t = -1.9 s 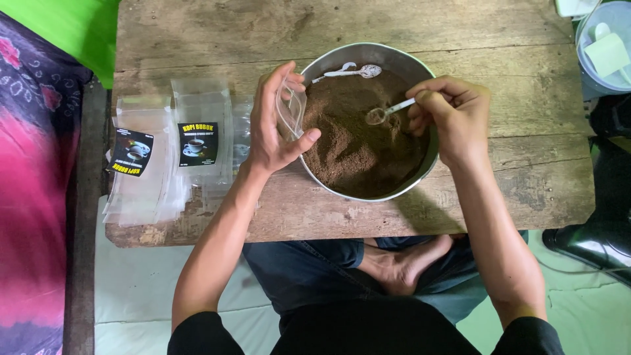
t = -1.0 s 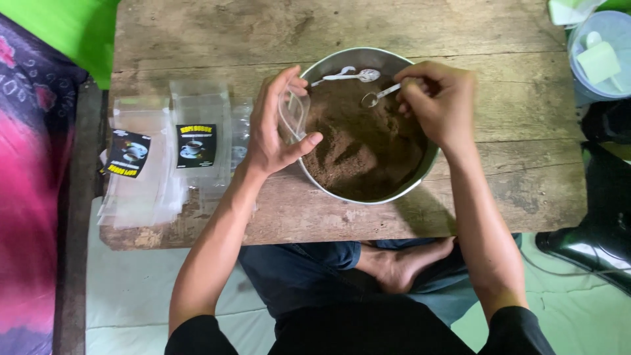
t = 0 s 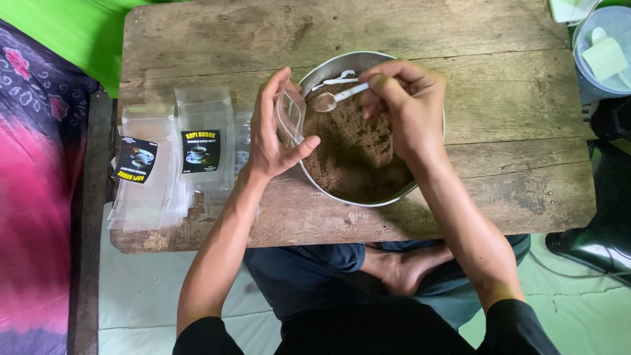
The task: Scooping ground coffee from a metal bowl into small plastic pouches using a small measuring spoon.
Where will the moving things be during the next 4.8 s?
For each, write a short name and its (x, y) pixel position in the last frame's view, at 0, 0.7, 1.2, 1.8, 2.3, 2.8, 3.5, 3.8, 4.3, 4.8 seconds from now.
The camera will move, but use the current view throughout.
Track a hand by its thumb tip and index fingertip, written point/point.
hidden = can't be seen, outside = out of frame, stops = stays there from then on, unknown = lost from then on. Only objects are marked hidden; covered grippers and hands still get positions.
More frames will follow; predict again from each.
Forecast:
small white measuring spoon: (344, 95) (371, 84) (397, 117) (396, 125) stops
clear zip pouch with coffee: (290, 116) (290, 116) (283, 116) (339, 226) (380, 235) (387, 247) (381, 229) (385, 237) (387, 240) (387, 242)
left hand: (317, 139)/(286, 71) (318, 138)/(284, 73) (313, 132)/(280, 70) (372, 258)/(309, 192) (371, 237)/(366, 218) (370, 239)/(370, 227) (362, 237)/(363, 226) (368, 241)/(371, 221) (370, 245)/(378, 223) (365, 240)/(372, 225)
right hand: (374, 79)/(363, 76) (400, 78)/(393, 73) (393, 114)/(401, 91) (363, 234)/(359, 228) (387, 244)/(385, 224) (383, 250)/(396, 245) (385, 244)/(386, 233) (388, 248)/(378, 222) (393, 252)/(383, 225) (390, 249)/(378, 223)

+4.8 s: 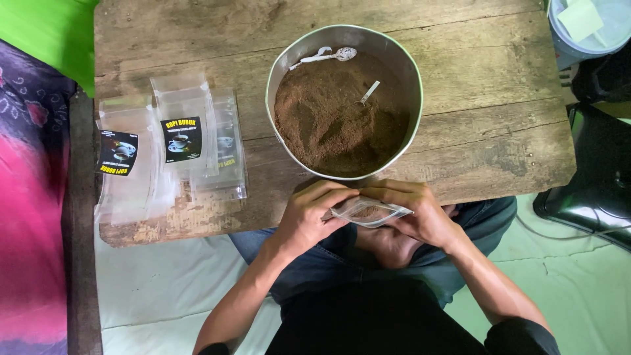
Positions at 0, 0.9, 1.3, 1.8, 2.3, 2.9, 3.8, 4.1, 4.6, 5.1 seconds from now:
small white measuring spoon: (370, 93) (370, 93) (370, 93) (370, 93) (370, 93) (370, 93) (370, 93) (367, 83) (367, 81) (364, 76)
clear zip pouch with coffee: (371, 212) (373, 214) (368, 208) (367, 204) (361, 212) (317, 208) (241, 82) (251, 92) (259, 96) (262, 101)
left hand: (350, 213)/(355, 196) (349, 211)/(355, 195) (348, 206)/(352, 195) (347, 205)/(349, 194) (346, 204)/(351, 193) (366, 241)/(274, 179) (266, 92)/(227, 25) (280, 116)/(244, 42) (292, 123)/(254, 51) (294, 127)/(258, 57)
right hand: (373, 217)/(361, 195) (375, 217)/(362, 191) (372, 213)/(364, 202) (370, 211)/(361, 196) (366, 213)/(356, 189) (333, 239)/(339, 196) (378, 74)/(376, 60) (378, 82)/(376, 75) (384, 77)/(376, 74) (390, 64)/(386, 61)

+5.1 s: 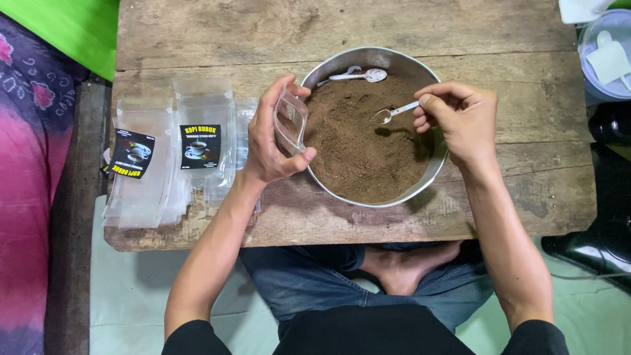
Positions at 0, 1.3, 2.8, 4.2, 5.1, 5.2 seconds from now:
small white measuring spoon: (401, 109) (389, 107) (348, 75) (378, 104) (398, 104) (397, 113)
right hand: (425, 96)/(421, 92) (403, 95)/(396, 94) (381, 70)/(376, 64) (404, 86)/(398, 82) (420, 92)/(413, 90) (415, 100)/(408, 99)

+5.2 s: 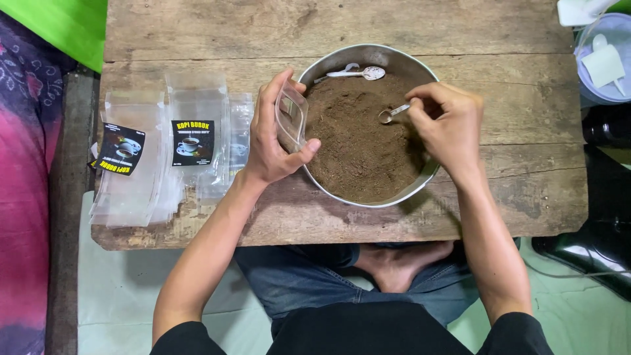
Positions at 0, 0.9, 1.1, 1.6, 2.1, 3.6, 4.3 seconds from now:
small white measuring spoon: (398, 110) (397, 107) (383, 105) (294, 98) (381, 120) (388, 120) (388, 120)
clear zip pouch with coffee: (291, 116) (290, 116) (290, 114) (287, 114) (267, 111) (346, 242) (345, 239)
left hand: (324, 141)/(290, 69) (320, 145)/(288, 68) (324, 145)/(287, 66) (321, 141)/(277, 64) (305, 128)/(260, 56) (339, 239)/(337, 223) (338, 235)/(339, 220)
right hand: (417, 98)/(410, 97) (419, 93)/(412, 90) (414, 89)/(407, 84) (311, 103)/(299, 100) (390, 119)/(381, 108) (355, 244)/(346, 225) (358, 240)/(347, 219)

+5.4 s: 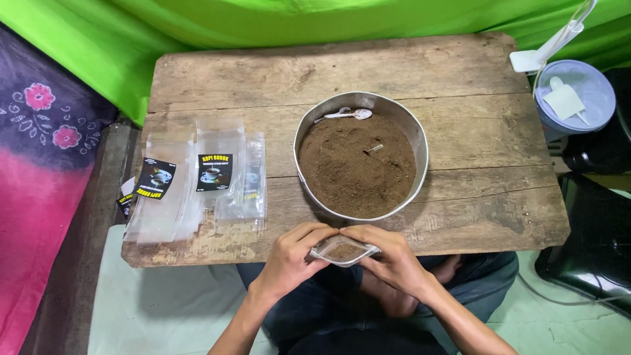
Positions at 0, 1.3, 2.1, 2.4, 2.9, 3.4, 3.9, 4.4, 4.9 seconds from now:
clear zip pouch with coffee: (343, 251) (348, 254) (349, 246) (349, 250) (354, 246) (344, 246) (267, 200) (287, 131) (281, 136)
left hand: (332, 258)/(335, 230) (334, 253)/(337, 233) (338, 249)/(339, 232) (340, 246)/(339, 235) (339, 246)/(339, 235) (337, 254)/(336, 224) (303, 207)/(260, 160) (303, 155)/(288, 91) (306, 154)/(283, 100)
right hand: (357, 261)/(344, 233) (360, 262)/(345, 232) (354, 252)/(345, 232) (352, 252)/(343, 233) (358, 251)/(348, 234) (354, 255)/(349, 241) (365, 196)/(357, 191) (379, 147)/(374, 142) (384, 139)/(378, 136)

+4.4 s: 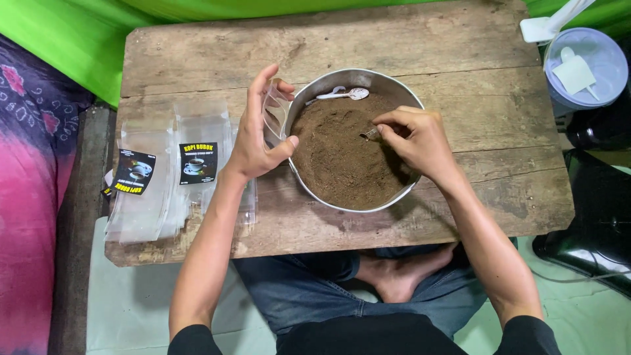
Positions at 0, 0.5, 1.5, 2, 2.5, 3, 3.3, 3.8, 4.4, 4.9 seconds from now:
small white measuring spoon: (373, 131) (372, 127) (373, 116) (290, 123) (392, 135) (373, 141) (374, 139) (379, 128) (310, 113) (374, 135)
clear zip pouch with coffee: (277, 114) (271, 119) (285, 133) stops
left hand: (296, 142)/(276, 66) (299, 140)/(271, 77) (314, 158)/(293, 97) (311, 173)/(293, 95) (314, 159)/(290, 94) stops
right hand: (382, 128)/(376, 122) (388, 119)/(381, 116) (395, 100)/(390, 98) (305, 130)/(292, 128) (411, 124)/(403, 121) (386, 139)/(376, 131) (387, 133)/(379, 127) (404, 114)/(400, 110) (332, 114)/(323, 108) (390, 127)/(384, 123)

